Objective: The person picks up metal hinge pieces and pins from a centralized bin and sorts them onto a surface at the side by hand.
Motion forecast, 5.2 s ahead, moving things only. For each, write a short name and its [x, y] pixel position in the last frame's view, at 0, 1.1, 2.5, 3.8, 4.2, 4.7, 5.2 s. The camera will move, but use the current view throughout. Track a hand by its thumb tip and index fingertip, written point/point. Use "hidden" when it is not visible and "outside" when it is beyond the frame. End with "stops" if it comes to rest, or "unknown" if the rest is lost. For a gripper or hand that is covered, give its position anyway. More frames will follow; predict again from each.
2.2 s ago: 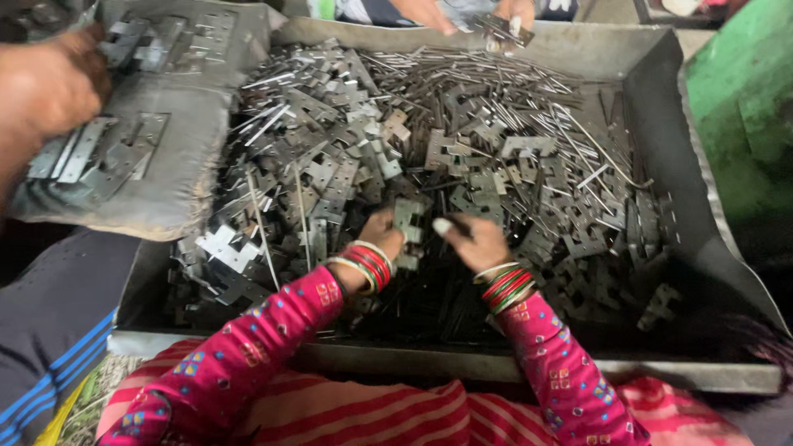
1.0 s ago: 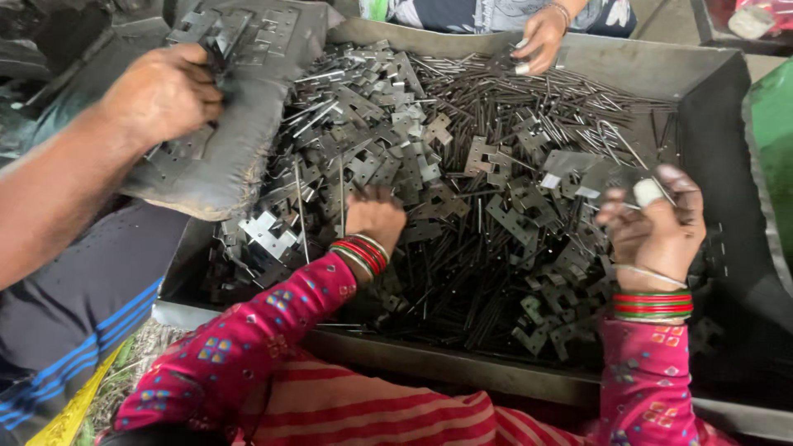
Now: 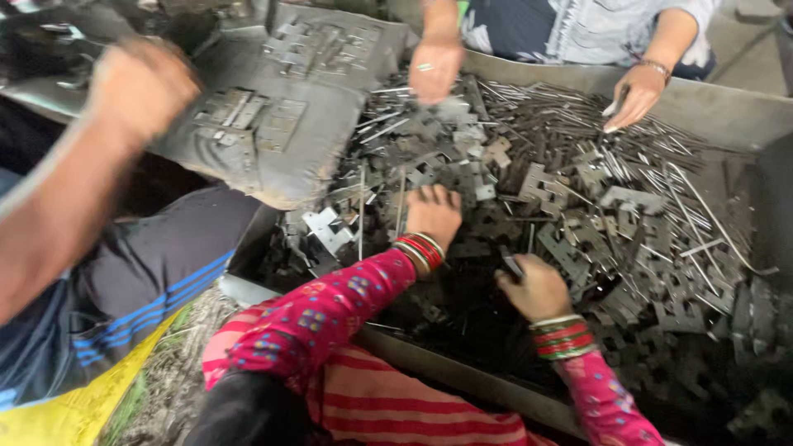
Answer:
notched steel hinge leaf: [506, 261] [531, 267] [311, 127] stops
notched steel hinge leaf: hidden [518, 266] [295, 125] stops
notched steel hinge leaf: hidden hidden [573, 242] [608, 271] [516, 269] [498, 230] [429, 151]
notched steel hinge leaf: hidden hidden hidden [490, 211] [504, 259] [488, 222] [416, 145]
left hand: [446, 212]/[443, 201] [533, 288]/[523, 260] [463, 222]/[460, 224] [493, 202]/[500, 188] [507, 266]/[506, 252] [475, 232]/[485, 220] [401, 159]/[408, 141]
right hand: [497, 275]/[510, 263] [543, 253]/[513, 253] [586, 260]/[587, 247] [621, 243]/[601, 235] [533, 244]/[495, 256] [624, 305]/[631, 302] [614, 301]/[627, 297]

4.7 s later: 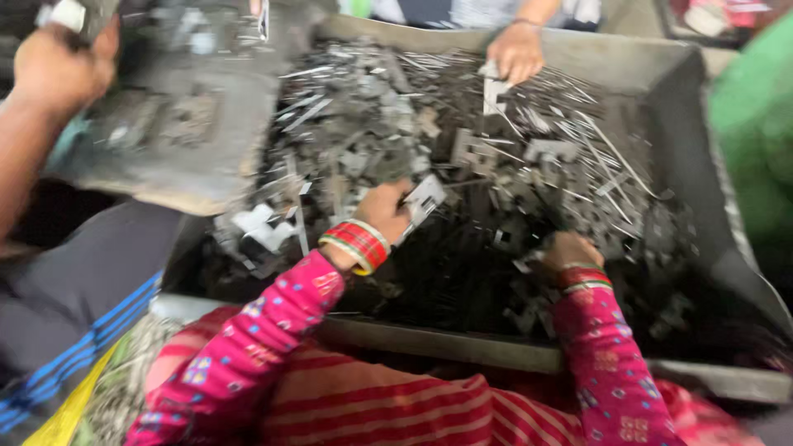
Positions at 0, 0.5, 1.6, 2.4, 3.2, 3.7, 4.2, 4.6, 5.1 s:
notched steel hinge leaf: [429, 202] [348, 130] [329, 122] [357, 121] [205, 31] hidden hidden hidden hidden
notched steel hinge leaf: [419, 196] [333, 125] [316, 117] [343, 119] [186, 31] hidden hidden hidden hidden
notched steel hinge leaf: hidden hidden [497, 264] [439, 248] [447, 249] [537, 215] [512, 248] [512, 243] [450, 232]
notched steel hinge leaf: hidden hidden hidden hidden hidden hidden [423, 215] [438, 188] [445, 224]
left hand: [407, 207]/[415, 194] [319, 142]/[324, 121] [304, 138]/[304, 116] [348, 170]/[354, 146] [221, 70]/[203, 51] [396, 263]/[401, 261] [419, 211]/[415, 200] [401, 164]/[433, 183] [439, 238]/[438, 223]
right hand: [552, 253]/[557, 249] [543, 251]/[554, 246] [511, 264]/[519, 250] [445, 255]/[442, 244] [456, 258]/[447, 241] [519, 222]/[522, 213] [506, 226]/[500, 221] [503, 225]/[490, 222] [478, 229]/[487, 216]

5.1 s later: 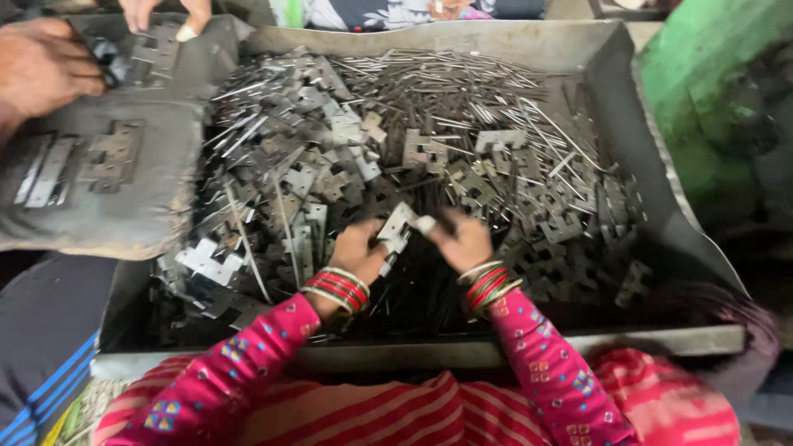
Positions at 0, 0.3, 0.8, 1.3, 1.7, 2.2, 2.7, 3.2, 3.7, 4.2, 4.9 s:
notched steel hinge leaf: [401, 235] [290, 118] [103, 63] [111, 118] [111, 118] [111, 118] hidden hidden hidden hidden hidden
notched steel hinge leaf: [393, 229] [276, 116] [86, 63] [95, 117] [95, 117] [95, 117] hidden hidden hidden hidden hidden
notched steel hinge leaf: hidden hidden hidden [542, 176] [407, 259] [407, 250] [433, 243] [412, 223] [430, 233] [313, 150] [120, 159]
notched steel hinge leaf: hidden hidden hidden hidden hidden [370, 200] [421, 241] [398, 216] [422, 222] [300, 146] [99, 159]
left hand: [389, 244]/[387, 228] [270, 153]/[266, 140] [113, 91]/[113, 92] [371, 233]/[369, 234] [377, 237]/[367, 230] [362, 185]/[366, 179] [426, 259]/[412, 228] [399, 225]/[397, 205] [406, 241]/[413, 224] [296, 186]/[295, 159] [335, 200]/[324, 193]
right hand: [429, 229]/[438, 215] [467, 196]/[479, 178] [478, 199]/[483, 193] [574, 153]/[531, 160] [404, 273]/[403, 257] [399, 255]/[399, 241] [438, 220]/[418, 225] [465, 210]/[476, 205] [465, 215]/[480, 208] [468, 218]/[480, 198] [468, 216]/[482, 196]

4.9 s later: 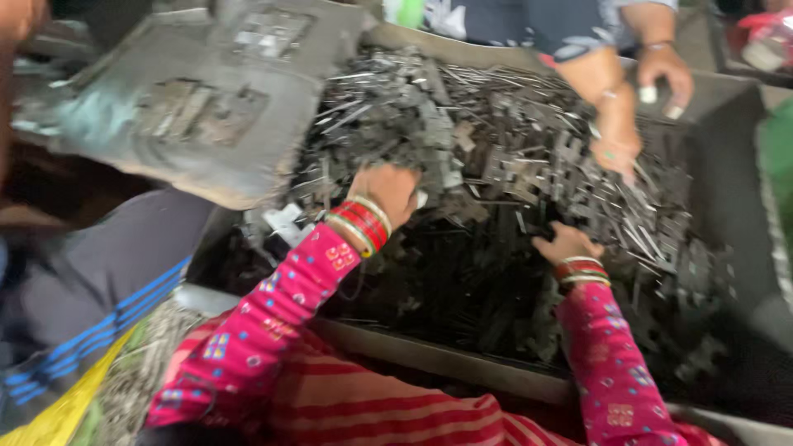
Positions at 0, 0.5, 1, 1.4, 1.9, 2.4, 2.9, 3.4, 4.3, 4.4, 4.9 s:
notched steel hinge leaf: hidden [540, 240] [663, 216] [567, 263] [582, 239] [522, 239] [477, 231] [300, 100] [243, 125] stops
notched steel hinge leaf: hidden hidden hidden [473, 250] [458, 222] [448, 205] [462, 224] [289, 95] [226, 121] stops
notched steel hinge leaf: hidden hidden hidden hidden hidden hidden hidden hidden [609, 242] [588, 245] [465, 285]
left hand: [418, 199]/[409, 189] [420, 279]/[420, 273] [421, 281]/[417, 277] [454, 245]/[460, 227] [456, 200]/[461, 194] [446, 207]/[451, 202] [458, 235]/[463, 218] [274, 115]/[269, 109] [413, 266]/[412, 264] [417, 277]/[418, 265] [459, 213]/[461, 202]
right hand: [535, 242]/[553, 226] [542, 245]/[558, 232] [694, 209]/[677, 191] [504, 251]/[522, 252] [591, 206]/[575, 209] [512, 227]/[495, 220] [542, 263]/[562, 261] [533, 294]/[562, 286] [638, 243]/[604, 226] [587, 230]/[566, 227] [461, 301]/[470, 288]

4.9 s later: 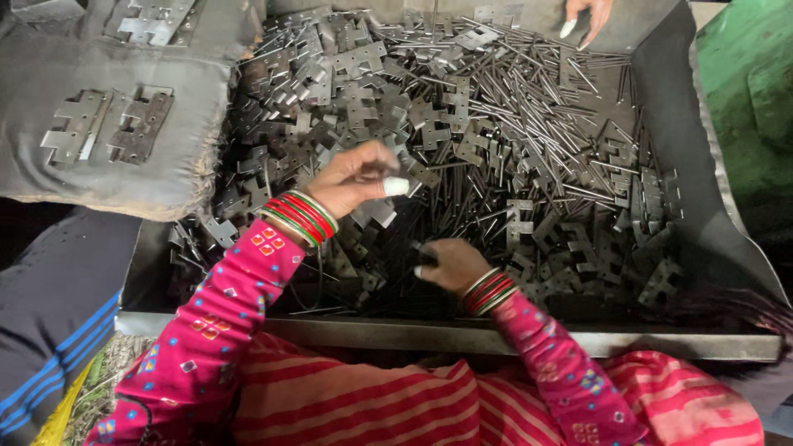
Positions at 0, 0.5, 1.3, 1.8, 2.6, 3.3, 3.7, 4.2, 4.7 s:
notched steel hinge leaf: [424, 254] [463, 223] [246, 75] [135, 68] [123, 99] [123, 99] hidden hidden hidden
notched steel hinge leaf: [378, 206] [438, 225] [233, 73] [182, 83] [108, 98] [108, 98] hidden hidden hidden
notched steel hinge leaf: hidden hidden hidden hidden [503, 196] [429, 249] [424, 251] [520, 211] [479, 223]
notched steel hinge leaf: hidden hidden hidden hidden hidden hidden [392, 244] [361, 192] [382, 142]
left hand: [397, 184]/[400, 172] [437, 224]/[425, 212] [232, 115]/[224, 87] [135, 96]/[135, 75] [346, 186]/[347, 182] [358, 280]/[365, 270] [383, 228]/[380, 218] [363, 166]/[365, 156] [367, 154]/[368, 138]
right hand: [421, 271]/[429, 257] [461, 202]/[446, 205] [511, 218]/[540, 197] [511, 217]/[524, 203] [522, 193]/[525, 172] [429, 260]/[430, 240] [433, 266]/[433, 246] [532, 183]/[513, 184] [472, 206]/[449, 203]

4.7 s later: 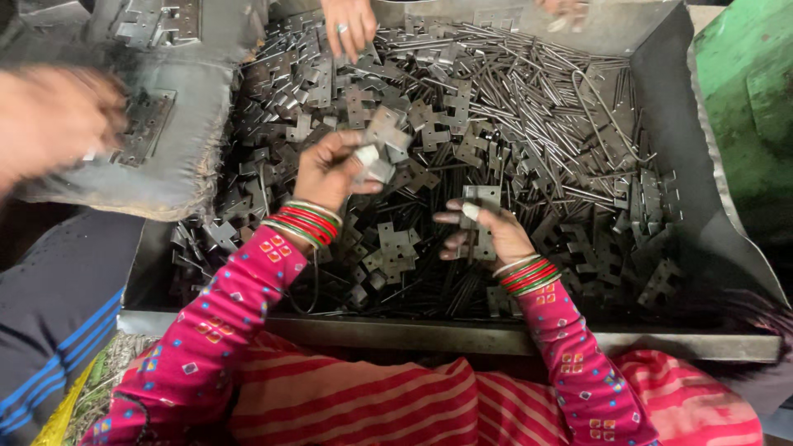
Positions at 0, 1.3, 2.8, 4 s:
notched steel hinge leaf: [478, 223] [167, 125] stops
notched steel hinge leaf: [383, 142] [149, 125] stops
notched steel hinge leaf: hidden hidden [386, 203] [377, 161]
notched steel hinge leaf: hidden hidden [531, 215] [390, 163]
left hand: [368, 154]/[369, 139] [265, 126]/[237, 103] [382, 180]/[387, 172] [371, 191]/[374, 153]
right hand: [471, 207]/[450, 204] [514, 254]/[510, 245] [536, 188]/[520, 188] [547, 202]/[556, 196]

